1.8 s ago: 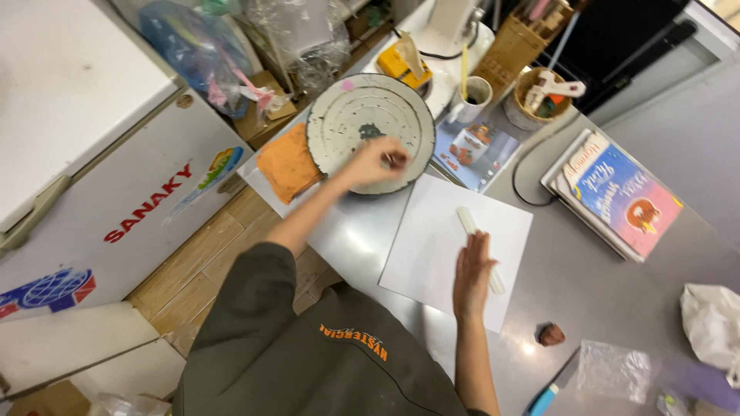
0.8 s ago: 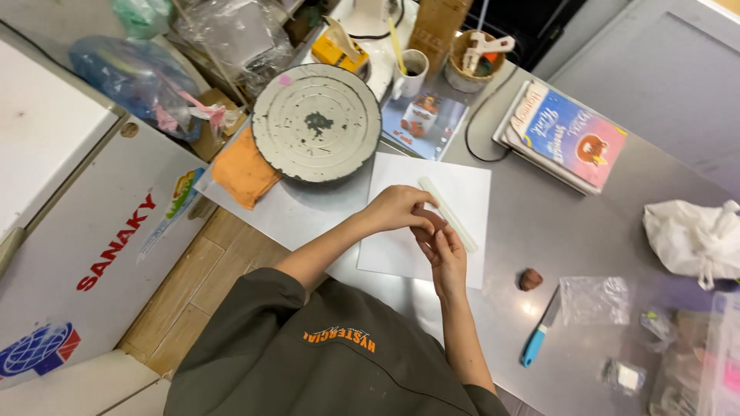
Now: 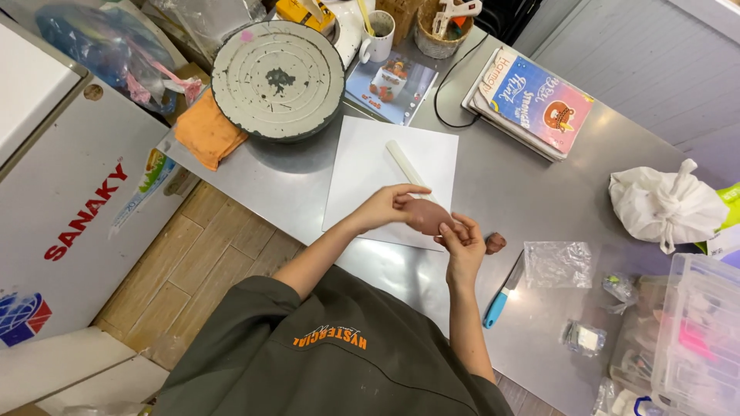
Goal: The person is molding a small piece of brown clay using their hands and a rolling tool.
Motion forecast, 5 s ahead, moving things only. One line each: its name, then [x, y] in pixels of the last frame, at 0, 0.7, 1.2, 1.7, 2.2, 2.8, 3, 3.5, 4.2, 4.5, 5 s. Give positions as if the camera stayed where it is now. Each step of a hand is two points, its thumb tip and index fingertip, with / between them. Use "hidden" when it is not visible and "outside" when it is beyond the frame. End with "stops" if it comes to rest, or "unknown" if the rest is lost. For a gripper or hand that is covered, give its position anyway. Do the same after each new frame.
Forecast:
main piece of brown clay: [428, 216] [386, 215] stops
small brown clay lump: [495, 243] [491, 238] [459, 262] [454, 355] [471, 372] [522, 281] [505, 256] [497, 245] stops
small bit of brown clay: hidden hidden hidden hidden hidden [381, 251] [388, 228] [394, 241] [391, 232] [390, 228] [388, 220]
left hand: [417, 220]/[430, 193] [388, 213]/[389, 190] [451, 267]/[476, 251] [461, 358]/[447, 333] [463, 372]/[431, 352] [404, 250]/[386, 236] [402, 225]/[410, 226] [378, 216]/[395, 235] [400, 232]/[428, 246] [408, 232]/[430, 246] [382, 200]/[393, 217]
right hand: [445, 225]/[452, 217] [480, 233]/[497, 243] [452, 267]/[443, 267] [449, 345]/[439, 333] [455, 372]/[459, 358] [518, 270]/[522, 254] [495, 249]/[498, 238] [421, 254]/[431, 234] [511, 230]/[499, 229] [494, 246]/[471, 260] [419, 266]/[431, 241]

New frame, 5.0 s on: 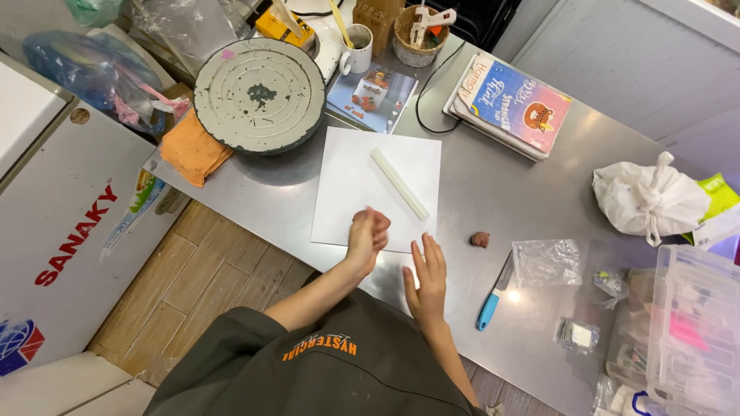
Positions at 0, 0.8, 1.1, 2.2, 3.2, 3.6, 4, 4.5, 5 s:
small bit of brown clay: [372, 225] hidden hidden [423, 242] [438, 271] [429, 284] [442, 262] [452, 246] hidden
left hand: [365, 205]/[377, 221] [409, 253]/[445, 257] [423, 259]/[436, 254] [412, 237]/[421, 246] [446, 282]/[442, 271] [438, 257]/[425, 283] [440, 270]/[439, 262] [426, 268]/[423, 238] [381, 223]/[379, 214]
right hand: [403, 267]/[413, 242] [453, 242]/[453, 229] [493, 275]/[467, 247] [421, 251]/[425, 230] [418, 288]/[440, 275] [414, 285]/[427, 292] [461, 263]/[444, 243] [458, 236]/[457, 219] [509, 263]/[472, 273]

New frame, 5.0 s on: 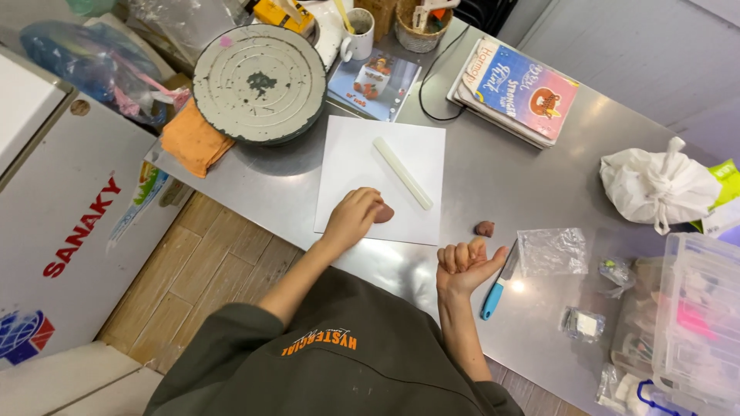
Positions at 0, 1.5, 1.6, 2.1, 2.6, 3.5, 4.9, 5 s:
main piece of brown clay: [379, 213] [390, 198] [389, 194] [406, 217] [398, 212] [458, 232] [395, 203] [390, 204]
left hand: [381, 210]/[380, 202] [399, 185]/[403, 189] [396, 183]/[402, 188] [408, 198]/[420, 205] [404, 195]/[405, 226] [445, 251]/[466, 227] [407, 199]/[401, 200] [394, 180]/[382, 200]
right hand: [511, 251]/[474, 261] [433, 238]/[425, 236] [432, 237]/[427, 236] [405, 231]/[414, 228] [422, 245]/[446, 239] [445, 259]/[461, 240] [416, 247]/[414, 229] [424, 248]/[419, 234]

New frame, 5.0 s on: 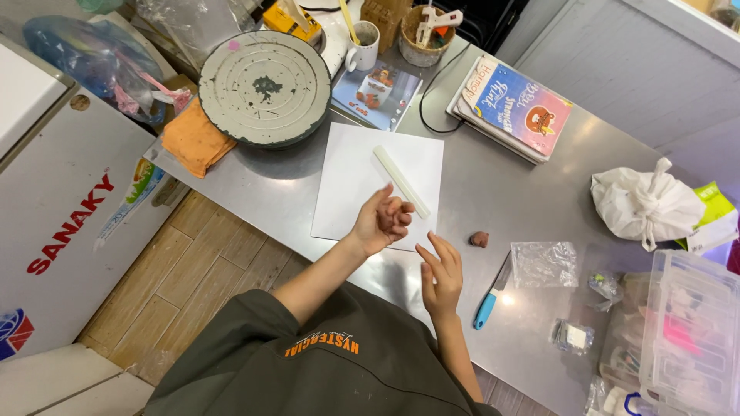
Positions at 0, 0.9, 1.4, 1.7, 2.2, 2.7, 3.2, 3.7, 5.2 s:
main piece of brown clay: [392, 215] [450, 236] [476, 246] [477, 254] [464, 238] [467, 256] [467, 242] [463, 253] [408, 253]
left hand: [396, 191]/[384, 211] [415, 220]/[443, 224] [397, 219]/[434, 233] [379, 217]/[410, 232] [385, 221]/[410, 233] [382, 220]/[407, 231] [388, 224]/[409, 233] [391, 227]/[409, 236] [413, 229]/[423, 237]
right hand: [425, 260]/[420, 246] [451, 223]/[456, 214] [506, 234]/[491, 234] [526, 253]/[488, 259] [488, 232]/[475, 231] [491, 245]/[476, 260] [479, 237]/[477, 228] [490, 235]/[471, 260] [459, 270]/[469, 259]

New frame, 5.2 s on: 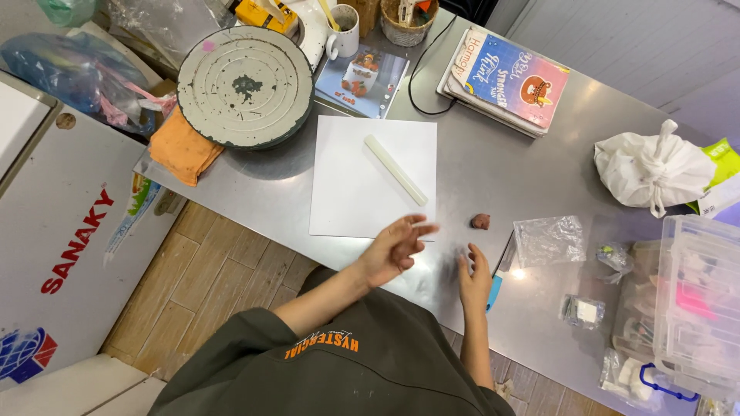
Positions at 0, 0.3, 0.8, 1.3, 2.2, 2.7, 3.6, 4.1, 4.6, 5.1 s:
main piece of brown clay: [404, 247] [389, 239] [399, 243] [409, 248] [421, 217] [390, 243] [375, 216] [369, 203] [409, 240] [439, 258]
left hand: [407, 223]/[418, 229] [372, 195]/[381, 231] [394, 227]/[436, 228] [406, 226]/[432, 230] [398, 206]/[419, 209] [375, 201]/[383, 240] [408, 221]/[438, 225] [364, 179]/[373, 189] [392, 214]/[420, 229] [417, 239]/[440, 246]
right hand: [461, 257]/[471, 245] [439, 246]/[443, 233] [437, 223]/[439, 219] [395, 265]/[409, 241] [485, 276]/[515, 271] [477, 259]/[484, 248] [507, 234]/[473, 240] [397, 267]/[408, 238] [404, 253]/[412, 228] [488, 227]/[468, 241]

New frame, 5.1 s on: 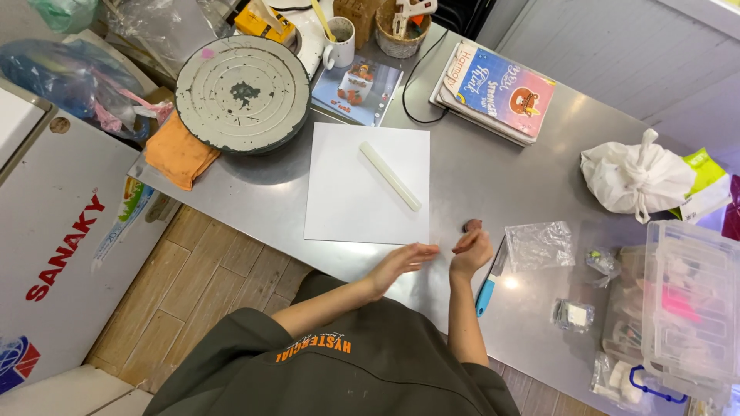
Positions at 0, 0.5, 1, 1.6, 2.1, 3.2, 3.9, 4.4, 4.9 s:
main piece of brown clay: [434, 261] [457, 276] [464, 293] [457, 271] [452, 283] [474, 274] [464, 254] [449, 253] [458, 271]
left hand: [413, 242]/[436, 250] [467, 257]/[474, 248] [478, 281]/[493, 259] [487, 252]/[491, 237] [460, 281]/[460, 264] [484, 261]/[502, 249] [501, 237]/[510, 230] [470, 227]/[473, 218] [495, 246]/[495, 233]
right hand: [482, 232]/[463, 245] [443, 280]/[464, 260] [463, 296]/[477, 286] [434, 283]/[466, 269] [440, 293]/[468, 271] [459, 270]/[490, 255] [458, 283]/[477, 268] [434, 284]/[468, 261] [439, 287]/[466, 261]

